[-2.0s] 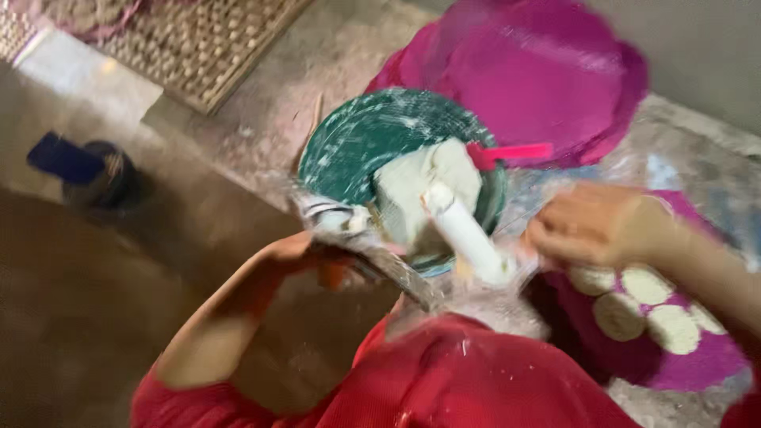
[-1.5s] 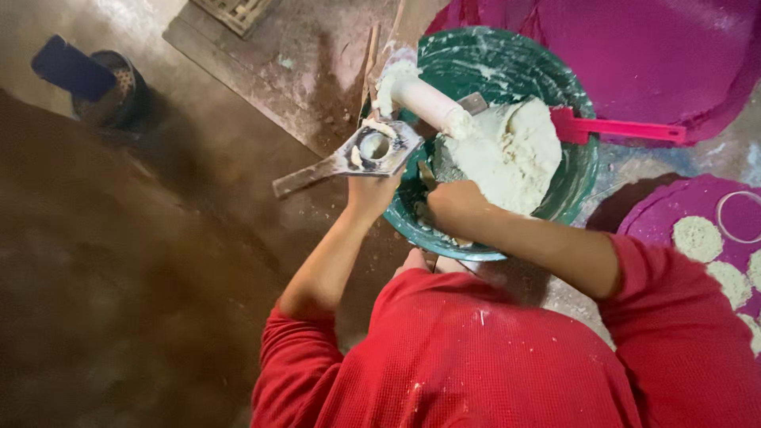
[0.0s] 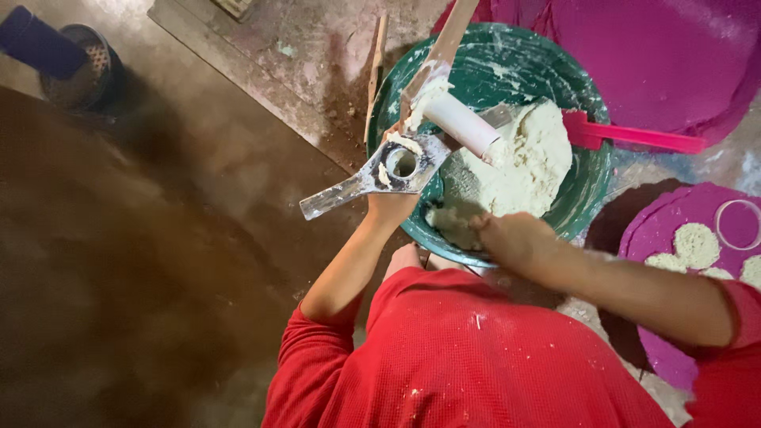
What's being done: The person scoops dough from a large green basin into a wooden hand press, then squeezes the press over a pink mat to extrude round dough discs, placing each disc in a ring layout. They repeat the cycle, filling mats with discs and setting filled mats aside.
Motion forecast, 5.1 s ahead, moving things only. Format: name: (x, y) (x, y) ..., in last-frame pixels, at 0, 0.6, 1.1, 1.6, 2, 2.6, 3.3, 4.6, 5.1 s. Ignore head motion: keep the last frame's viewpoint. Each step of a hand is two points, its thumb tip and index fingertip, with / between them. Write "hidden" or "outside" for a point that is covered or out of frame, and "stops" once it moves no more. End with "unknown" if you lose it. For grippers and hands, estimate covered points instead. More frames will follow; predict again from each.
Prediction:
wooden press body with brass barrel: (401, 164) (441, 181) (440, 157) (446, 125) (451, 130) (438, 148) (423, 132) (613, 274) (686, 364)
wooden press plunger with white piston: (430, 97) (500, 117) (493, 98) (478, 30) (495, 42) (511, 97) (472, 56) outside outside
flat wooden dough spatula: (471, 221) (531, 182) (520, 177) (512, 156) (518, 159) (507, 169) (491, 121) hidden (507, 233)
left hand: (433, 161)/(411, 126) (455, 188)/(464, 142) (461, 170)/(458, 140) (462, 130)/(456, 97) (469, 124)/(433, 60) (474, 175)/(471, 136) (454, 140)/(455, 110) (630, 316)/(656, 275) (688, 403)/(726, 399)
right hand: (489, 244)/(486, 229) (568, 199)/(556, 182) (603, 210)/(595, 206) (543, 187)/(534, 165) (559, 175)/(546, 167) (609, 189)/(593, 179) (556, 164)/(543, 131) outside outside

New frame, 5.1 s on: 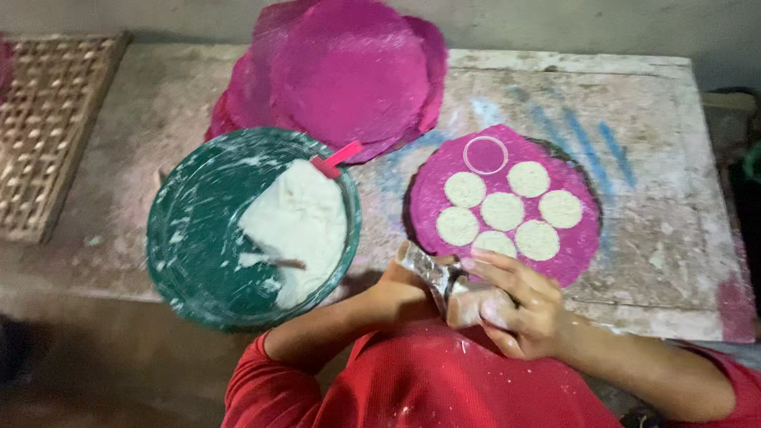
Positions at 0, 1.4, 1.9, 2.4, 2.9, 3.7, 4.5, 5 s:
wooden press body with brass barrel: (435, 278) (559, 220) (573, 240) (498, 245) (477, 243) (461, 225) (466, 221) (602, 215)
wooden press plunger with white piston: (482, 306) (606, 237) (624, 257) (550, 247) (495, 215) (477, 206) (482, 203) (658, 226)
white plastic ring mold: (485, 155) (485, 155) (485, 155) (485, 155) (485, 155) (485, 155) (485, 155) (457, 242)
pink mat with dough discs: (503, 210) (511, 249) (519, 241) stops
left hand: (454, 306)/(471, 285) (439, 261)/(439, 250) (455, 274)/(423, 218) (446, 198)/(465, 184) (407, 155)/(417, 158) (397, 143)/(409, 146) (404, 143)/(417, 146) (459, 269)/(463, 207)
right hand: (473, 306)/(470, 296) (558, 297)/(563, 245) (560, 314)/(567, 267) (555, 298)/(518, 273) (522, 225)/(533, 272) (495, 221)/(504, 239) (501, 219)/(506, 233) (658, 281)/(602, 260)

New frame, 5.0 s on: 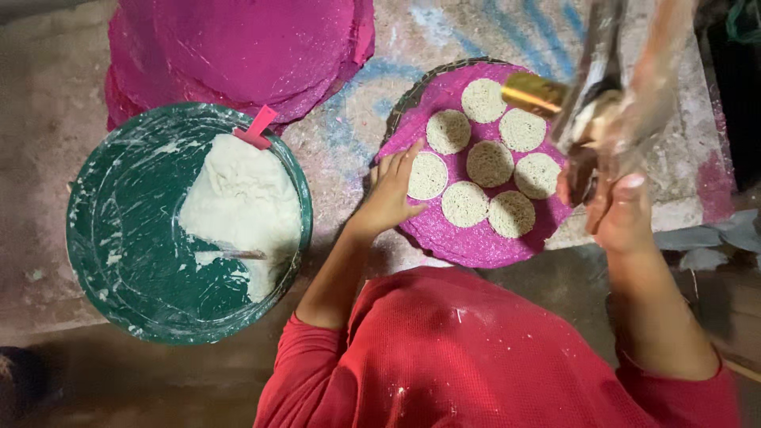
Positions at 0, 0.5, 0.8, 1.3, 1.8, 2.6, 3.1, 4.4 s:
wooden press body with brass barrel: (573, 113) (380, 54) (302, 75) (307, 79) stops
wooden press plunger with white piston: (636, 113) (355, 56) (281, 84) (292, 93) stops
white plastic ring mold: (424, 175) (367, 237) (343, 246) hidden hidden hidden hidden (399, 115)
pink mat with dough discs: (485, 164) (485, 164) (485, 164) (479, 172) (483, 169) (648, 2) (605, 14) (605, 14)
left hand: (427, 208)/(418, 139) (375, 253)/(344, 207) (359, 264)/(329, 219) (377, 186)/(364, 163) (393, 164)/(387, 161) outside outside (366, 209)/(348, 190)
right hand: (638, 186)/(576, 170) (366, 105)/(396, 76) (302, 106)/(318, 79) (570, 137)/(574, 129) (572, 143)/(579, 141) outside (653, 25)/(641, 33) (385, 125)/(389, 98)

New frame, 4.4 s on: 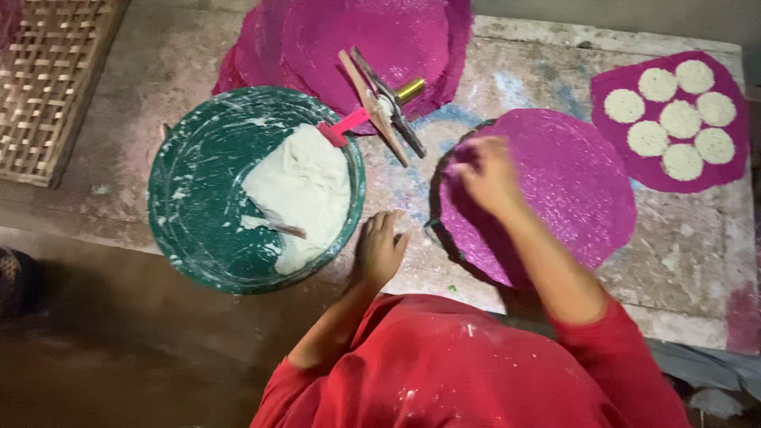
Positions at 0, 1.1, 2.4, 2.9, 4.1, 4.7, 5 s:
wooden press body with brass barrel: (391, 102) (508, 206) (469, 215) (574, 205) (249, 238) (194, 218) (178, 220)
wooden press plunger with white piston: (375, 109) (543, 191) (483, 198) (602, 187) (320, 179) (209, 142) (202, 143)
flat wooden dough spatula: (285, 228) (285, 228) (285, 228) (285, 228) hidden (276, 190) (237, 129)
white plastic ring mold: (471, 160) (469, 210) stops
left hand: (409, 235)/(399, 212) (449, 146)/(476, 144) (407, 132)/(427, 155) (489, 204)/(490, 164) (198, 264)/(223, 251) (175, 231)/(183, 218) (160, 231)/(161, 217)
right hand: (453, 166)/(465, 144) (581, 227)/(540, 249) (513, 213)/(521, 234) (634, 217)/(622, 252) (300, 114)/(271, 119) (301, 199)/(307, 195) (284, 126)/(290, 136)

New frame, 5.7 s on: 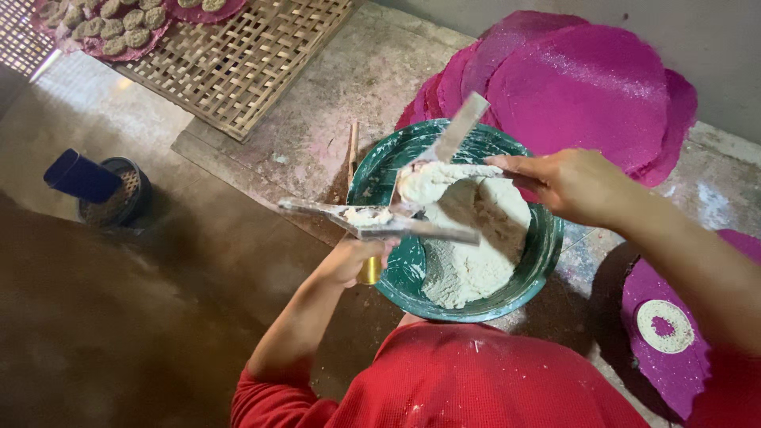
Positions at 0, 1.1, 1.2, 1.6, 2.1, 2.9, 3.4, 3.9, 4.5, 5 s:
wooden press body with brass barrel: (371, 224) (380, 181) (375, 179) (419, 215) (388, 187) (334, 190) (547, 289) (711, 330) (744, 370) (724, 357)
wooden press plunger with white piston: (428, 172) (396, 102) (392, 107) (475, 169) (389, 117) (358, 137) (739, 286) outside outside (760, 348)
flat wooden dough spatula: (478, 171) (467, 202) (468, 220) (437, 223) (427, 206) (485, 230) (468, 256) (452, 280) stops
left hand: (388, 246)/(396, 235) (413, 193)/(405, 170) (407, 186)/(393, 154) (444, 232)/(445, 183) (393, 175)/(373, 146) (364, 189)/(358, 180) (576, 326)/(590, 290) outside (695, 250)/(715, 271) (684, 250)/(691, 268)
right hand: (515, 190)/(487, 160) (488, 225)/(475, 205) (507, 235)/(489, 221) (457, 236)/(452, 218) (456, 234)/(448, 208) (521, 254)/(509, 235) outside/(702, 200) outside outside outside

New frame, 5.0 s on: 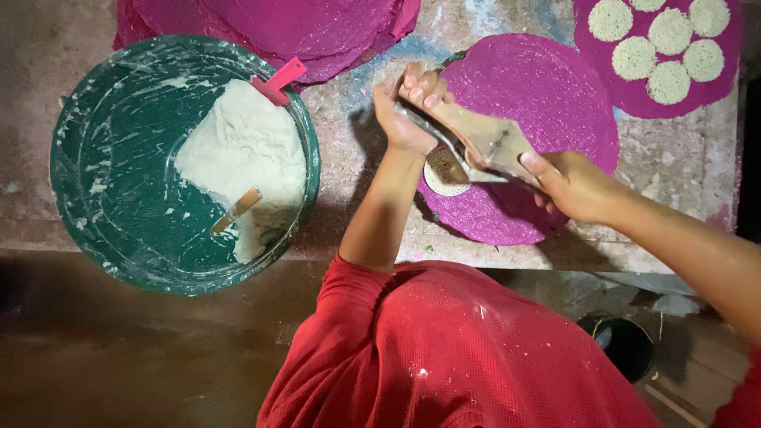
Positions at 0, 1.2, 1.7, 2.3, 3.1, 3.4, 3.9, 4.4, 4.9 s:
wooden press body with brass barrel: (464, 160) (609, 172) (619, 190) (611, 182) (489, 136) (452, 103) (467, 100) (468, 108) (477, 85)
wooden press plunger with white piston: (485, 137) (649, 194) (663, 210) (657, 201) (517, 110) (469, 81) (484, 76) (484, 84) (492, 62)
white plastic ring mold: (448, 171) (451, 173) (451, 172) (459, 137) (459, 124) stops
left hand: (391, 70)/(405, 88) (444, 181)/(465, 154) (469, 183)/(463, 173) (461, 173)/(450, 108) (388, 22)/(435, 38) (354, 18)/(381, 39) (392, 16)/(406, 32) (386, 24)/(407, 36) outside/(416, 5)
right hand: (524, 156)/(535, 196) (649, 246)/(582, 211) (650, 266)/(589, 219) (638, 256)/(586, 209) (548, 121)/(536, 174) (500, 90)/(515, 126) (520, 85)/(532, 107) (518, 93)/(532, 133) (526, 69)/(539, 105)

